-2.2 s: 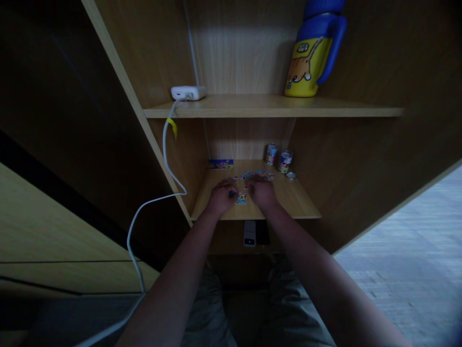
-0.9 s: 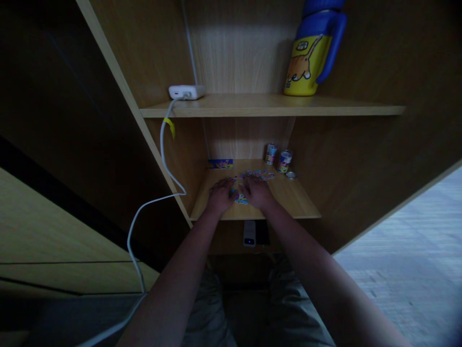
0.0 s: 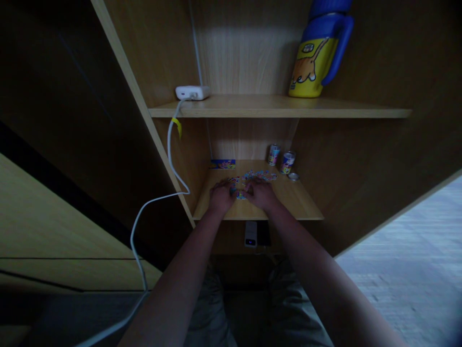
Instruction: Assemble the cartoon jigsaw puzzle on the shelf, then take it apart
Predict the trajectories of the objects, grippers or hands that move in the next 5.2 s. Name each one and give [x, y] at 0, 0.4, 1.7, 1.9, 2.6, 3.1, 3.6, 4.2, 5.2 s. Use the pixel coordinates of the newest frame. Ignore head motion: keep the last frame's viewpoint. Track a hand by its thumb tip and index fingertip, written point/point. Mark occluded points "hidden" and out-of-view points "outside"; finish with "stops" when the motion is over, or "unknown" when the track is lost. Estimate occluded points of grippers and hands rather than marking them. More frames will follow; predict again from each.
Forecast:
left hand: [237, 192]/[235, 189] [238, 193]/[237, 188] [240, 194]/[241, 194] [241, 193]/[240, 195] [238, 193]/[238, 195] [231, 187]/[231, 188] [227, 186]/[228, 183] [241, 195]/[240, 195] [238, 193]/[239, 194]
right hand: [242, 191]/[248, 189] [242, 189]/[249, 191] [244, 193]/[244, 194] [243, 192]/[244, 194] [246, 188]/[247, 189] [238, 196]/[244, 194] [245, 187]/[246, 191] [247, 191]/[248, 192] [254, 184]/[250, 184]

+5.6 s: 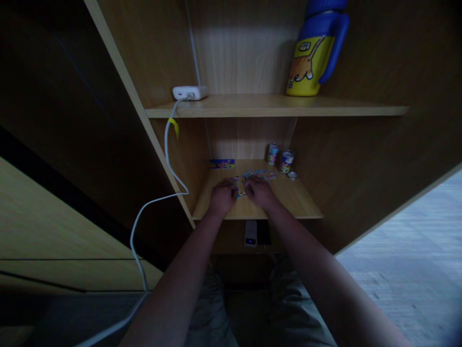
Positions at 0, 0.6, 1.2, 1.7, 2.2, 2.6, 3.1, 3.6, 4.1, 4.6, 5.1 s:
right hand: [247, 189]/[245, 188] [242, 191]/[246, 191] [249, 185]/[247, 187] [240, 196]/[243, 194] [256, 185]/[254, 181] [247, 187]/[249, 185] [251, 184]/[250, 183] [242, 193]/[242, 189] [244, 190]/[244, 190] [249, 185]/[249, 184] [247, 189]/[244, 191]

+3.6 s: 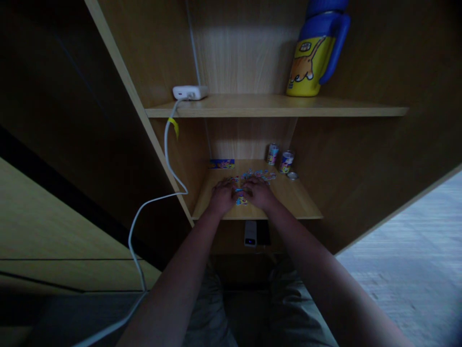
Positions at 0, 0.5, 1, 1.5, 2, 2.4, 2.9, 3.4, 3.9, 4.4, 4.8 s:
left hand: [239, 193]/[237, 190] [234, 190]/[235, 191] [231, 187]/[231, 186] [242, 197]/[240, 194] [242, 197]/[241, 193] [242, 198]/[240, 193] [241, 197]/[240, 192] [233, 191]/[234, 189] [233, 194]/[238, 196] [237, 195]/[241, 198] [238, 195]/[241, 196]
right hand: [242, 193]/[242, 189] [244, 190]/[244, 190] [249, 185]/[249, 184] [247, 189]/[244, 191] [248, 192]/[244, 194] [247, 189]/[245, 191] [243, 192]/[244, 194] stops

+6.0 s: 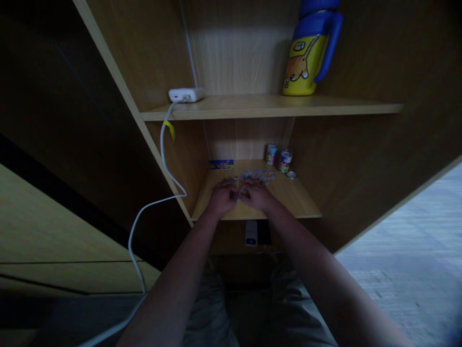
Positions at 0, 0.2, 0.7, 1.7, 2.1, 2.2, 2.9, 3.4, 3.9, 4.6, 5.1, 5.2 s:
left hand: [236, 194]/[237, 194] [236, 195]/[237, 193] [236, 193]/[238, 193] [234, 189]/[235, 188] [234, 190]/[236, 189] [233, 189]/[236, 190] [237, 193]/[239, 195] [244, 199]/[242, 198] [239, 195]/[240, 196] [241, 193]/[238, 184] [250, 189]/[246, 178] [252, 187]/[249, 175]
right hand: [240, 196]/[241, 193] [241, 197]/[241, 192] [243, 193]/[242, 193] [239, 195]/[240, 196] [241, 190]/[243, 194] [242, 189]/[243, 193] [247, 189]/[247, 190] [248, 189]/[244, 191] [242, 194]/[242, 194] [246, 185]/[258, 176] [248, 179]/[260, 170] [248, 178]/[259, 169]

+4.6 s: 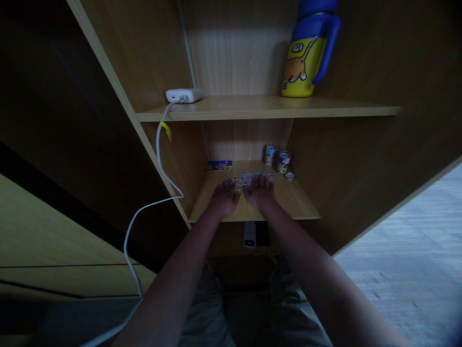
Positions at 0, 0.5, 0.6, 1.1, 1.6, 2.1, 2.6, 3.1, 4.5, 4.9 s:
left hand: [239, 194]/[236, 185] [248, 191]/[245, 179] [250, 188]/[247, 177] [250, 184]/[247, 178] [241, 180]/[227, 175] [244, 183]/[229, 177] [240, 181]/[236, 176] [240, 179]/[239, 175] [238, 176]/[235, 179] [244, 178]/[242, 182]
right hand: [244, 187]/[257, 177] [246, 180]/[259, 171] [247, 179]/[258, 170] [245, 181]/[246, 171] [249, 174]/[259, 166] [248, 174]/[256, 167] [245, 176]/[249, 168] [244, 190]/[245, 177] [243, 183]/[244, 173] [249, 173]/[252, 168]

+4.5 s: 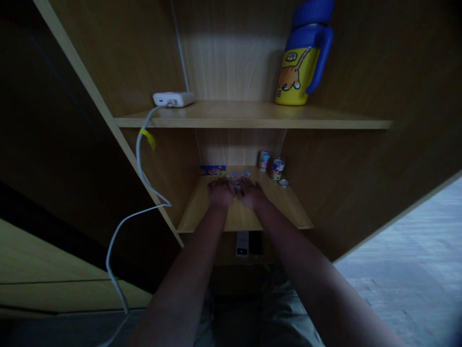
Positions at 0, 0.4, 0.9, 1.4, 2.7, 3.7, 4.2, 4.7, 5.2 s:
bunch of loose jigsaw pieces: [237, 183] [239, 187] [237, 190] [236, 191] stops
left hand: [231, 182]/[229, 185] [237, 185]/[236, 189] [229, 181]/[227, 181] [230, 181]/[227, 182] [222, 187]/[223, 184] [222, 188]/[222, 182] [223, 188]/[223, 184] [218, 185]/[220, 180] [222, 187]/[224, 182]
right hand: [237, 190]/[238, 179] [243, 179]/[246, 174] [236, 182]/[232, 177] [238, 179]/[235, 178] [229, 178]/[228, 180] [236, 178]/[236, 179] [230, 180]/[231, 183] unknown

